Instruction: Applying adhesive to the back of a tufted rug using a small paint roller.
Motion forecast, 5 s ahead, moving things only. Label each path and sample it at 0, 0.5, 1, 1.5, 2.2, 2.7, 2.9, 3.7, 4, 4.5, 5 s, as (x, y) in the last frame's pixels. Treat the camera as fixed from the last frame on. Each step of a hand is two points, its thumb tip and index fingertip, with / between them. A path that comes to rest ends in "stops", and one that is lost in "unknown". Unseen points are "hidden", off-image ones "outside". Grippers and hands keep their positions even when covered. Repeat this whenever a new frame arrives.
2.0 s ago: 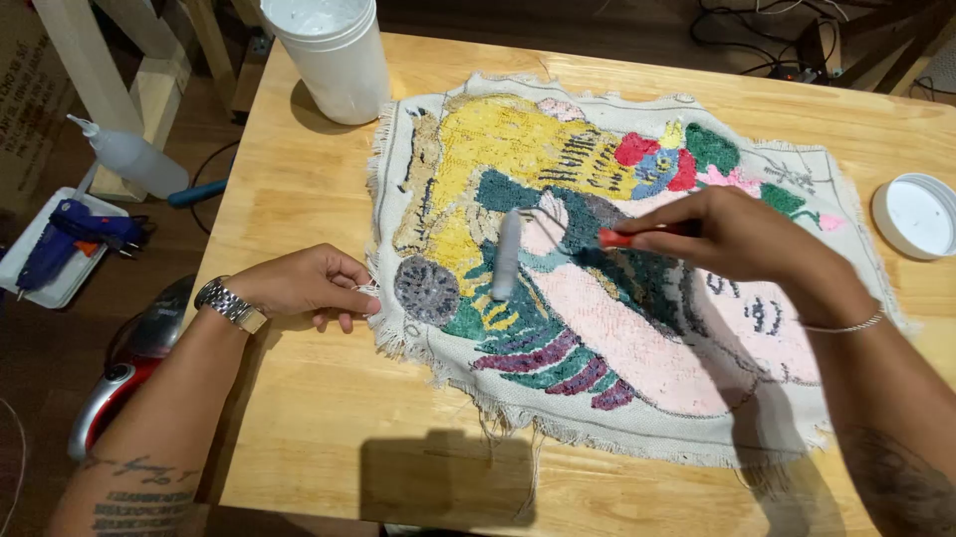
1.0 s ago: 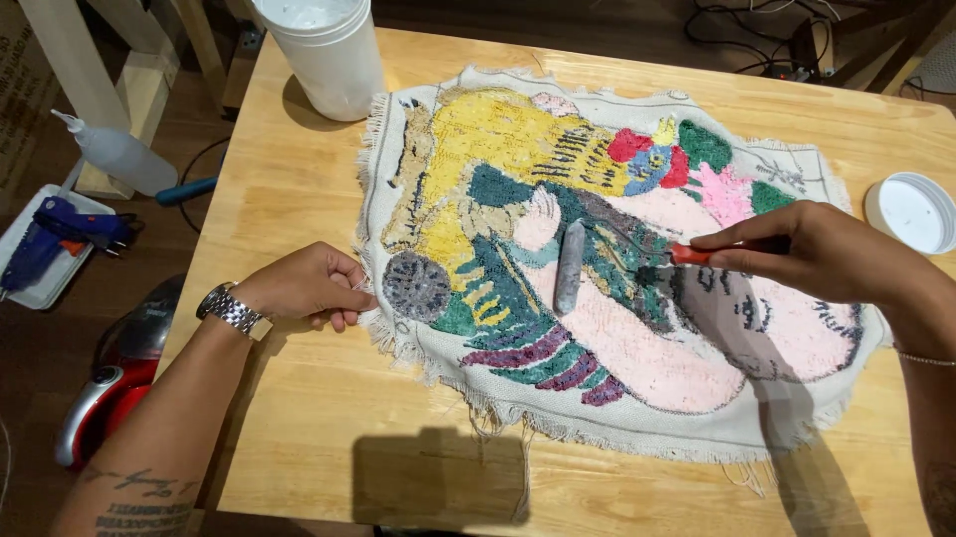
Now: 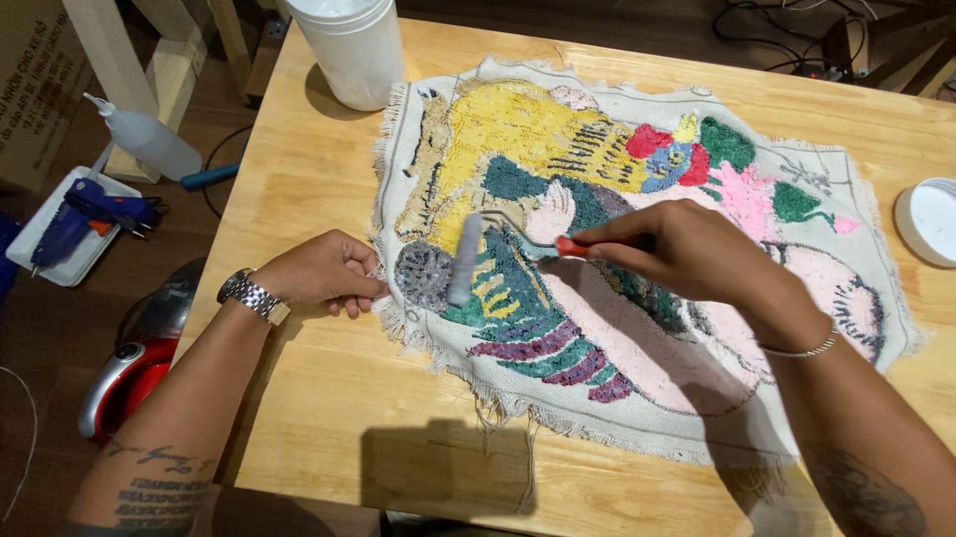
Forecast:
small paint roller with red handle: (568, 246) (537, 234) (632, 261) (620, 241) (648, 310) (633, 313) (717, 330) (640, 340) (669, 343) (699, 346) (662, 336)
left hand: (384, 290)/(367, 295) (385, 291)/(366, 294) (378, 288)/(362, 291) (380, 284)/(364, 290) (376, 279)/(363, 286) (378, 278)/(363, 284) (377, 279)/(364, 283) (377, 280)/(365, 284) (376, 277)/(362, 284) stops
right hand: (598, 259)/(580, 245) (567, 248)/(555, 236) (656, 277)/(643, 261) (651, 258)/(634, 243) (685, 332)/(668, 310) (666, 340)/(646, 311) (763, 355)/(738, 331) (677, 361)/(658, 333) (714, 365)/(697, 341) (750, 371)/(733, 349) (695, 353)/(673, 329)

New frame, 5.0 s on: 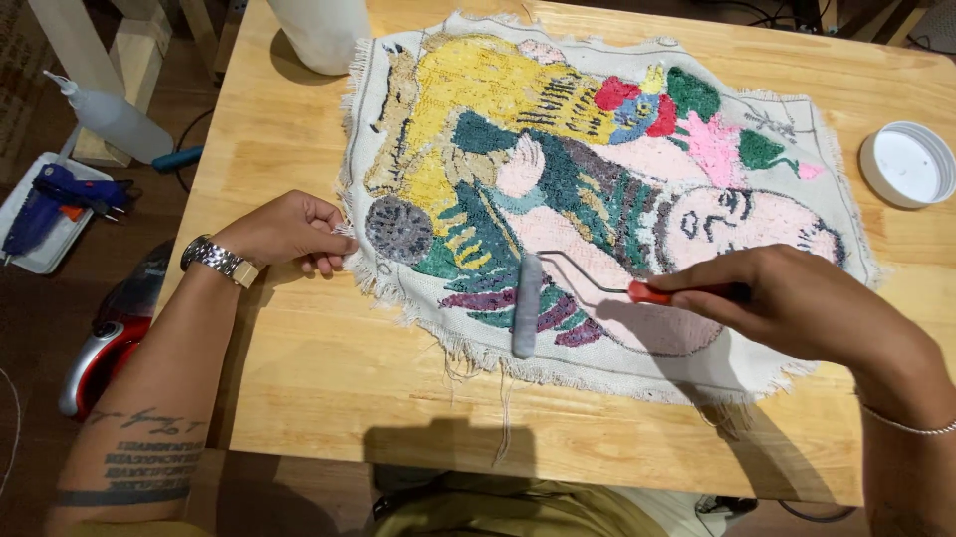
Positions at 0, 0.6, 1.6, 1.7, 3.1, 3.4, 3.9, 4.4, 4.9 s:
small paint roller with red handle: (639, 291) (518, 254) (632, 175) (632, 175) (578, 156) (570, 160) (611, 173) (706, 236) (691, 288)
white plastic adhesive tub: (323, 28) (323, 28) outside outside (507, 92) (510, 91) (493, 81) (422, 33) (413, 38)
left hand: (353, 245)/(338, 252) (344, 248)/(334, 257) (356, 55)/outside (360, 52)/outside (465, 140)/(441, 58) (497, 158)/(440, 61) (483, 150)/(426, 47) (432, 106)/(337, 11) (432, 103)/(331, 20)
right hand: (671, 304)/(651, 284) (548, 267)/(527, 250) (662, 201)/(648, 170) (662, 202)/(646, 170) (630, 229)/(614, 157) (617, 244)/(604, 162) (653, 258)/(648, 186) (760, 288)/(737, 243) (745, 324)/(723, 296)

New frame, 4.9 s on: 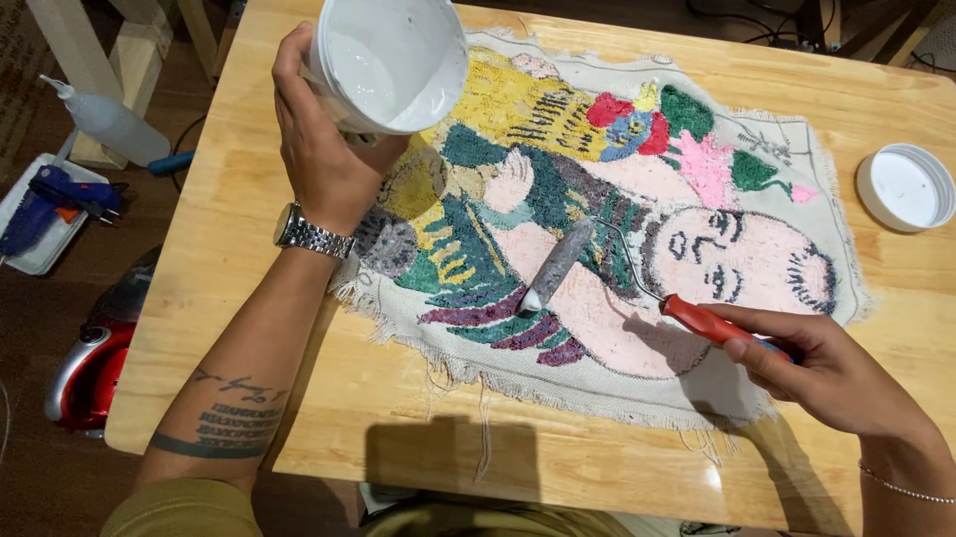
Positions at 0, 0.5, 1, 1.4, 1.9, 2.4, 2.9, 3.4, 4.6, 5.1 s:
small paint roller with red handle: (674, 307) (675, 275) (681, 302) (663, 311) (646, 308) (658, 316) (680, 317) (691, 336) (631, 313) (655, 316)
white plastic adhesive tub: (382, 64) (321, 73) (306, 89) (331, 93) (337, 93) (336, 95) (338, 94) (338, 94) (333, 96) (330, 96)
left hand: (414, 122)/(307, 42) (383, 135)/(251, 71) (373, 147)/(245, 91) (395, 150)/(268, 95) stops
right hand: (726, 346)/(706, 317) (728, 313)/(701, 284) (730, 333)/(719, 300) (713, 341)/(698, 308) (703, 342)/(683, 305) (710, 348)/(694, 310) (734, 355)/(718, 312) (752, 369)/(728, 324) (693, 348)/(671, 302) (718, 356)/(695, 308)

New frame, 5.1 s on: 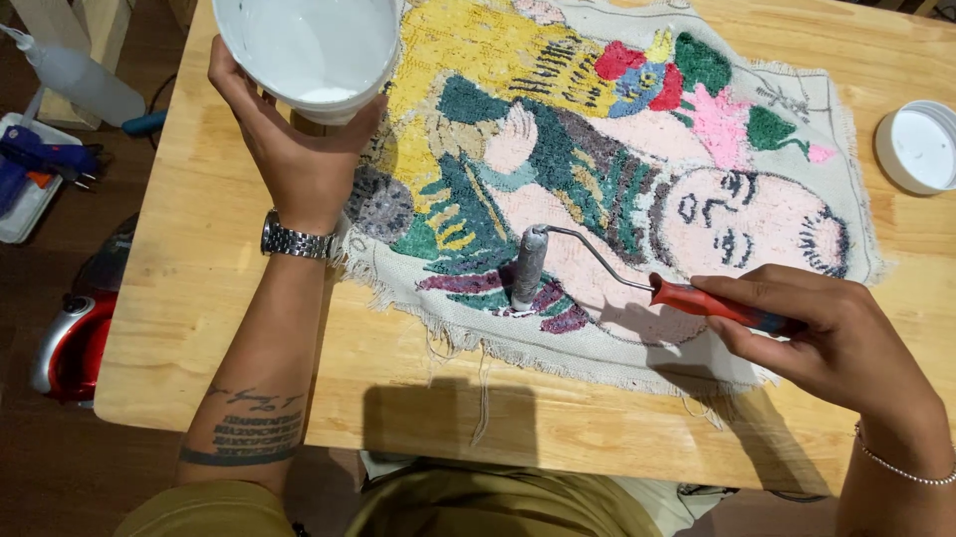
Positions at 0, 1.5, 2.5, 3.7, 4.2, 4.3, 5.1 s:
small paint roller with red handle: (662, 291) (743, 326) (744, 268) (729, 248) (744, 241) (751, 247) (783, 265)
white plastic adhesive tub: (309, 45) (307, 31) (267, 31) (261, 31) (262, 32) (260, 31) (269, 28)
left hand: (378, 113)/(240, 46) (384, 111)/(241, 35) (353, 127)/(211, 62) (348, 131)/(206, 64) (348, 130)/(210, 63) (349, 130)/(206, 63) (353, 136)/(203, 76)
right hand: (726, 333)/(704, 283) (801, 373)/(783, 324) (791, 314)/(779, 270) (779, 291)/(761, 254) (787, 282)/(770, 248) (800, 287)/(784, 252) (829, 302)/(811, 272)

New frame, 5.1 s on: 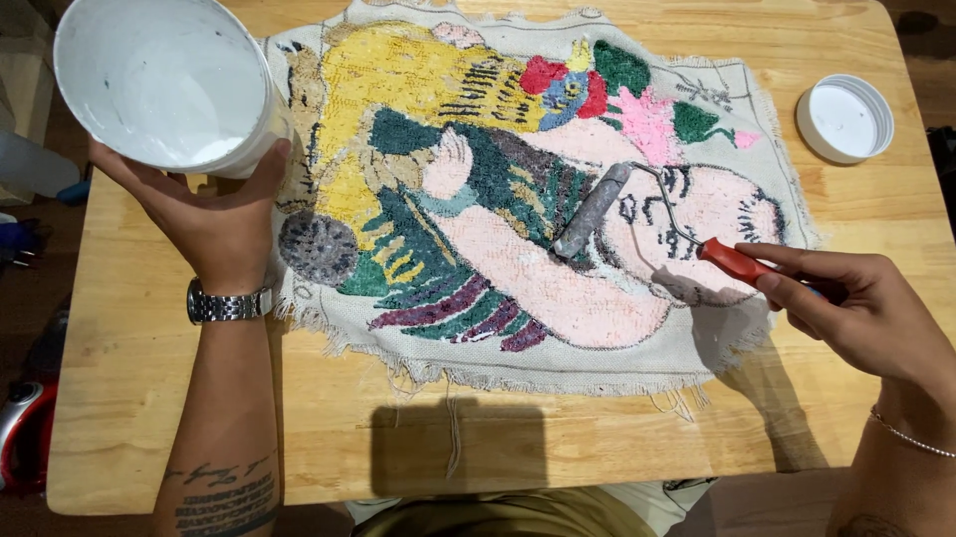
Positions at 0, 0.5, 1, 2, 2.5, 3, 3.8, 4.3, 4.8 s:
small paint roller with red handle: (713, 251) (705, 262) (679, 227) (642, 198) (679, 192) (651, 188) (608, 140) (584, 121) (559, 128)
white plastic adhesive tub: (169, 87) (168, 88) (155, 92) (146, 95) (141, 89) (141, 88) (101, 105) (86, 103) (89, 107)
left hand: (280, 181)/(102, 144) (276, 185)/(111, 159) (269, 189)/(101, 160) (270, 180)/(101, 138) (262, 181)/(83, 137) (268, 175)/(90, 131) (238, 167)/(40, 145) (224, 161)/(3, 158) (230, 167)/(10, 148)
right hand: (758, 281)/(738, 254) (757, 294)/(740, 268) (731, 258)/(707, 228) (684, 230)/(663, 198) (718, 223)/(702, 193) (694, 214)/(676, 186) (651, 167)/(629, 144) (629, 157)/(606, 123) (604, 158)/(578, 126)

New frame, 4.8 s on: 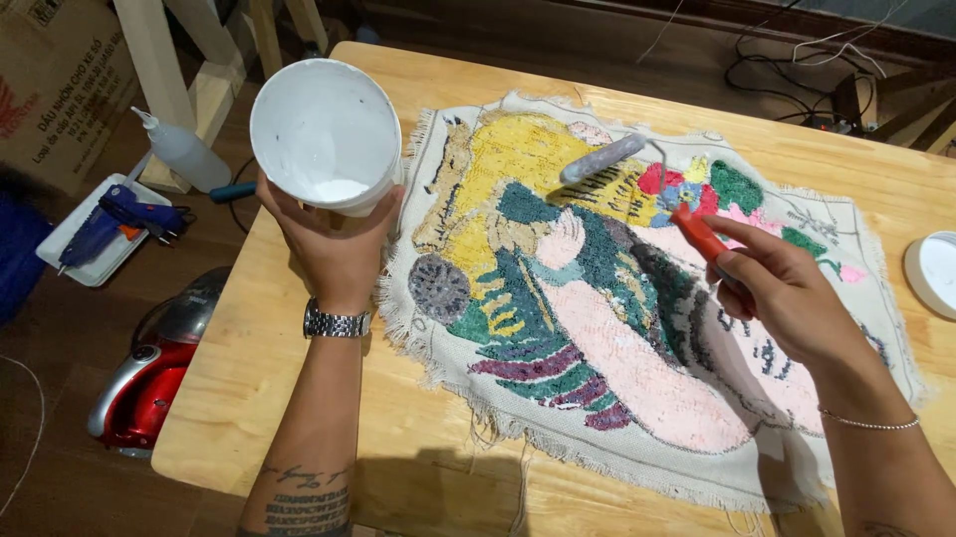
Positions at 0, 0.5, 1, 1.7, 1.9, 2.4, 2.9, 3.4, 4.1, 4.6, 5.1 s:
small paint roller with red handle: (686, 219) (565, 237) (546, 231) (557, 239) (554, 244) (571, 223) (558, 226) (569, 206) (553, 233) (521, 231) (519, 227)
left hand: (403, 197)/(269, 156) (397, 194)/(259, 160) (394, 194)/(260, 156) (392, 193)/(254, 158) (393, 192)/(255, 154) (396, 192)/(256, 155) (392, 192)/(252, 160) (392, 195)/(255, 159) (381, 194)/(264, 158) stops
right hand: (727, 255)/(703, 220) (616, 263)/(585, 237) (596, 257)/(566, 229) (606, 263)/(578, 239) (604, 266)/(576, 242) (619, 246)/(592, 223) (601, 253)/(574, 227) (613, 231)/(591, 206) (600, 250)/(565, 227) (571, 247)/(546, 233) (564, 247)/(536, 228)

